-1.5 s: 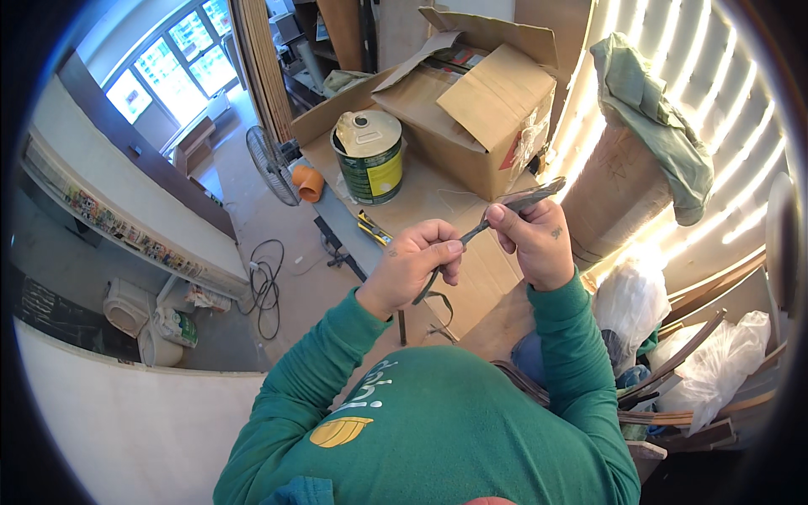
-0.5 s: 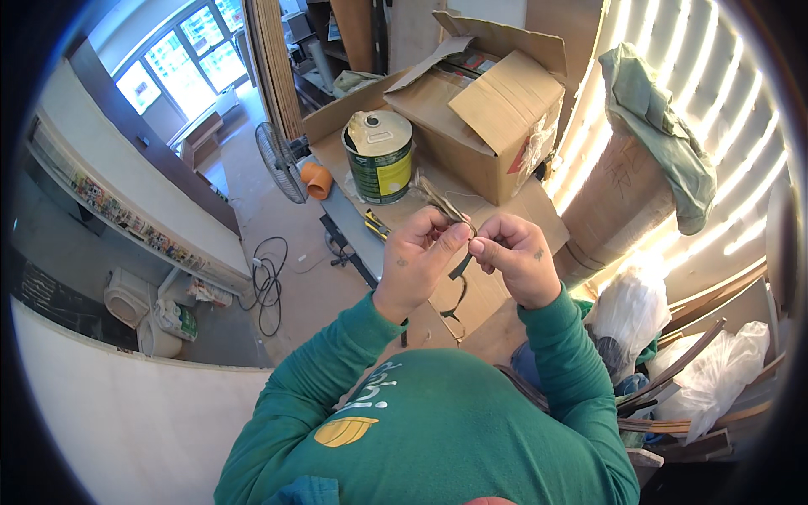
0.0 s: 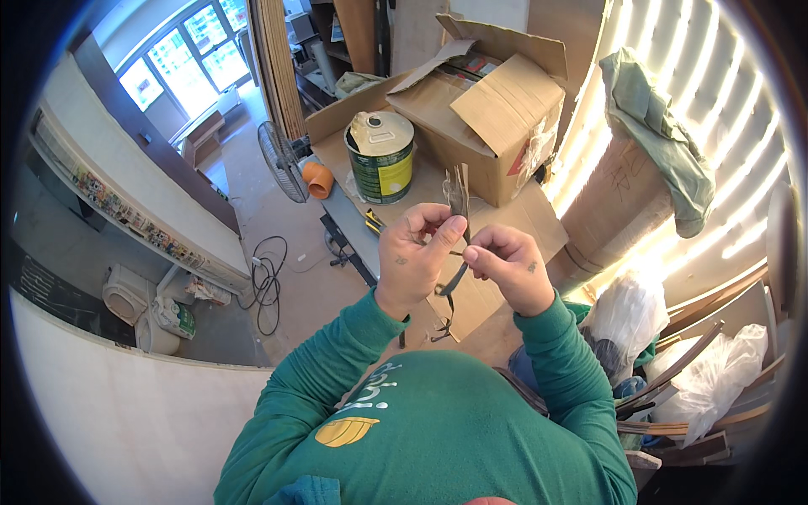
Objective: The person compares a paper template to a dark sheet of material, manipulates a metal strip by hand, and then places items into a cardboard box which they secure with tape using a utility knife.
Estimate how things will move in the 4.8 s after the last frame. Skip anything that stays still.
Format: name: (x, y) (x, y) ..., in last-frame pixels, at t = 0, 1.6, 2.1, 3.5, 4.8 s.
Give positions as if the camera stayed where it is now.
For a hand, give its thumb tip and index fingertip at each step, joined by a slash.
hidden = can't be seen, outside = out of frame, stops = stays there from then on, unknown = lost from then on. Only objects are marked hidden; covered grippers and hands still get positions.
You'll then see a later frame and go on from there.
long grey-green strip: (460, 259) (483, 210) (460, 229) (321, 225) (447, 266)
left hand: (458, 223)/(454, 220) (349, 214)/(343, 215) (249, 252)/(243, 258) (175, 160)/(195, 155) (457, 271)/(455, 267)
right hand: (468, 250)/(472, 252) (629, 163)/(626, 175) (691, 203)/(686, 212) (606, 259)/(615, 246) (464, 269)/(456, 261)

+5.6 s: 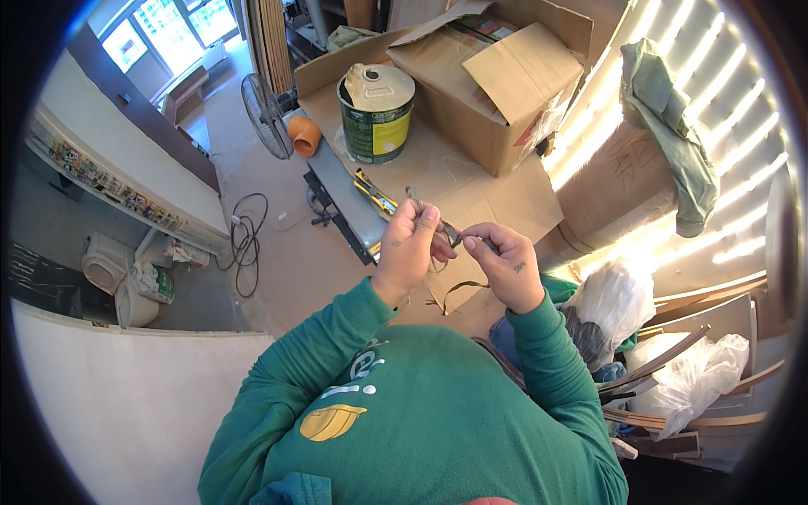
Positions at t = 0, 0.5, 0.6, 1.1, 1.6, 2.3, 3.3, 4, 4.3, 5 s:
long grey-green strip: (454, 237) (467, 234) (467, 234) (463, 242) (459, 258) (460, 264) (504, 262) (523, 231) (520, 220) (508, 245)
left hand: (430, 207)/(434, 218) (463, 238)/(467, 228) (462, 242)/(466, 234) (462, 243)/(463, 248) (454, 233)/(462, 237) (466, 238)/(469, 236) (474, 501)/outside (526, 240)/(541, 260) (504, 188)/(518, 205) (509, 198)/(501, 184)
right hand: (470, 241)/(467, 239) (477, 231)/(473, 237) (480, 230)/(476, 236) (476, 242)/(472, 240) (477, 245)/(474, 237) (483, 243)/(478, 228) (536, 223)/(528, 222) (551, 219)/(544, 210) (534, 228)/(527, 217) (512, 220)/(508, 218)

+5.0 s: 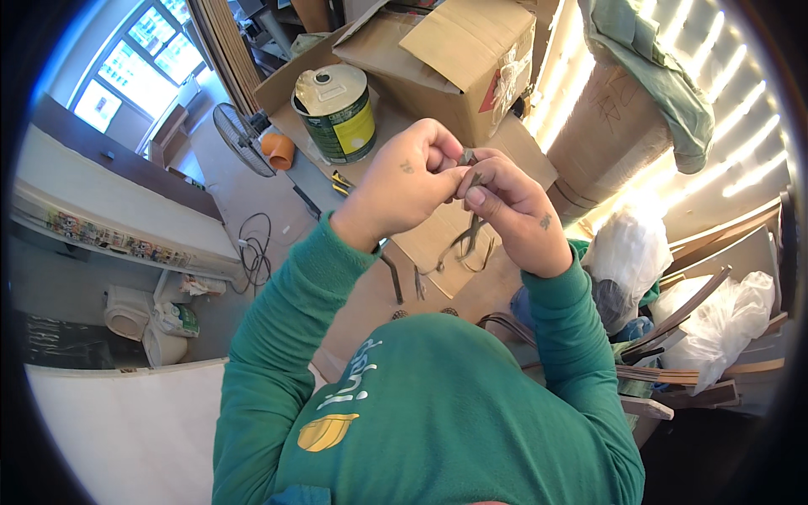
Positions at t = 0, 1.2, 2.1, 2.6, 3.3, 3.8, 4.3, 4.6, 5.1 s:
long grey-green strip: (473, 221) (448, 233) (443, 241) (461, 279) (454, 237) (470, 241) (455, 256) (444, 261) (464, 285)
left hand: (466, 171)/(455, 158) (431, 189)/(427, 180) (436, 213)/(432, 211) (427, 230)/(423, 216) (444, 229)/(447, 224) (455, 244)/(458, 224) (447, 250)/(450, 246) (425, 261)/(426, 253) (437, 288)/(438, 281)
right hand: (470, 194)/(467, 192) (460, 188)/(455, 189) (444, 228)/(446, 219) (444, 225)/(440, 231) (473, 241)/(464, 235) (490, 251)/(485, 246) (470, 257)/(466, 256) (467, 261)/(464, 258) (490, 276)/(490, 279)

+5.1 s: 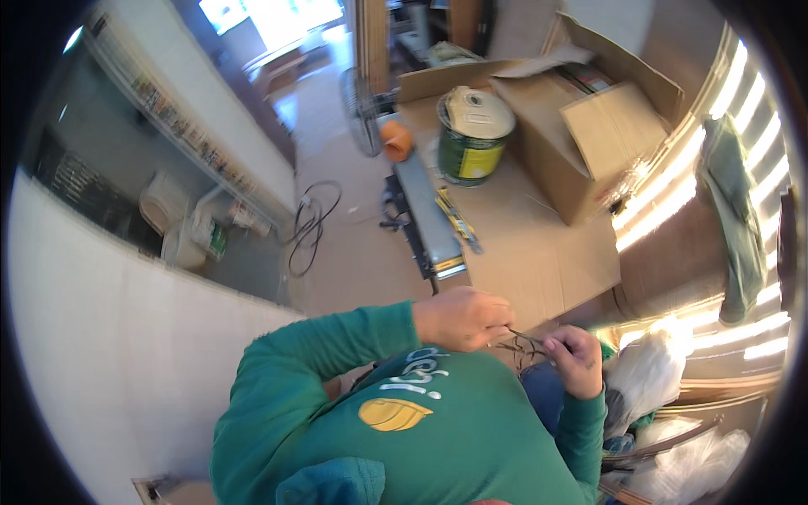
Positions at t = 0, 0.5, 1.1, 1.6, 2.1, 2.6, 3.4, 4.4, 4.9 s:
long grey-green strip: (524, 341) (500, 298) (522, 290) (689, 169) (639, 179) (609, 215) (609, 211) (722, 181) (640, 34)
left hand: (501, 333)/(505, 327) (473, 299)/(475, 287) (483, 300)/(490, 286) (547, 221)/(546, 186) (601, 127)/(564, 80) (598, 127)/(575, 69) (602, 127)/(585, 84) unknown
right hand: (547, 342)/(546, 345) (522, 323)/(523, 315) (588, 283)/(582, 281) (688, 102)/(693, 92) (631, 115)/(633, 111) (610, 114)/(609, 108) (632, 106)/(632, 98) (738, 99)/(727, 77) unknown

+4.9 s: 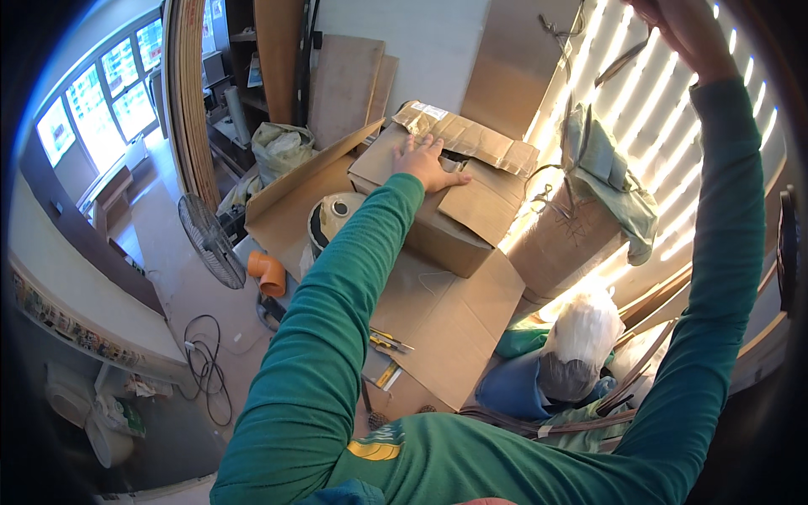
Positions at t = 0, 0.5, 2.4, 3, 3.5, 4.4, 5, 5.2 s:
long grey-green strip: (568, 126) (549, 173) (428, 186) (408, 195) (514, 170) (512, 176) (461, 224) (464, 204)
cardboard box with red label: hidden (455, 181) (434, 189) (424, 189) (420, 187) (433, 191) (450, 192) (454, 187)
right hand: outside outside (447, 124)/(448, 122) (444, 120)/(446, 119) (442, 115)/(444, 113) (450, 114)/(455, 115) (487, 93)/(494, 105) (503, 119)/(509, 124)

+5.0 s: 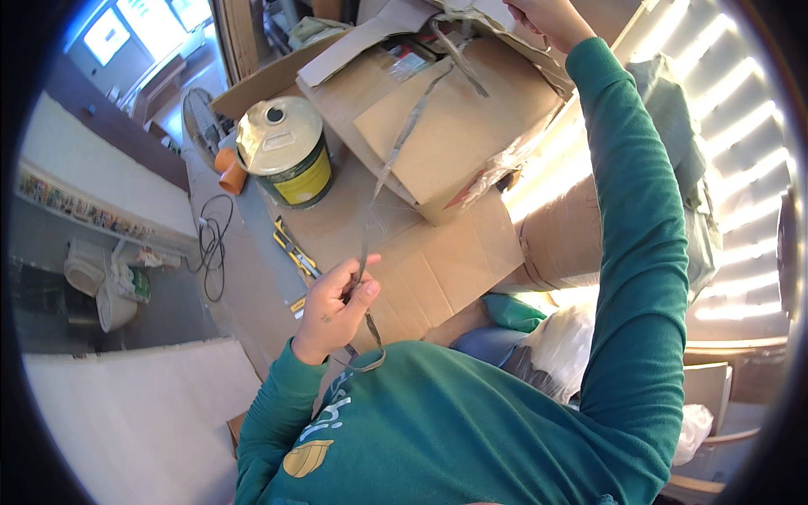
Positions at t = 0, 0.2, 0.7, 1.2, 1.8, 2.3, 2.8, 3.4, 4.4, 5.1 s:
long grey-green strip: (394, 158) (380, 131) (400, 126) (505, 159) (605, 238) (540, 321) (488, 372) (345, 330) (470, 251) (457, 249)
cardboard box with red label: (436, 114) (439, 108) (438, 115) (456, 121) (461, 125) (454, 122) (462, 125) (450, 127) (457, 122) (446, 115)
left hand: (373, 286)/(372, 261) (368, 288)/(381, 264) outside (533, 108)/(522, 53) (533, 110)/(525, 59) (533, 111)/(526, 57) (533, 114)/(526, 59) (534, 109)/(526, 56) (522, 124)/(522, 61) (521, 123)/(523, 62)
right hand: outside/(513, 8) (516, 25)/(531, 38) (491, 89)/(483, 76) (565, 193)/(559, 190) (692, 429)/(687, 429) unknown

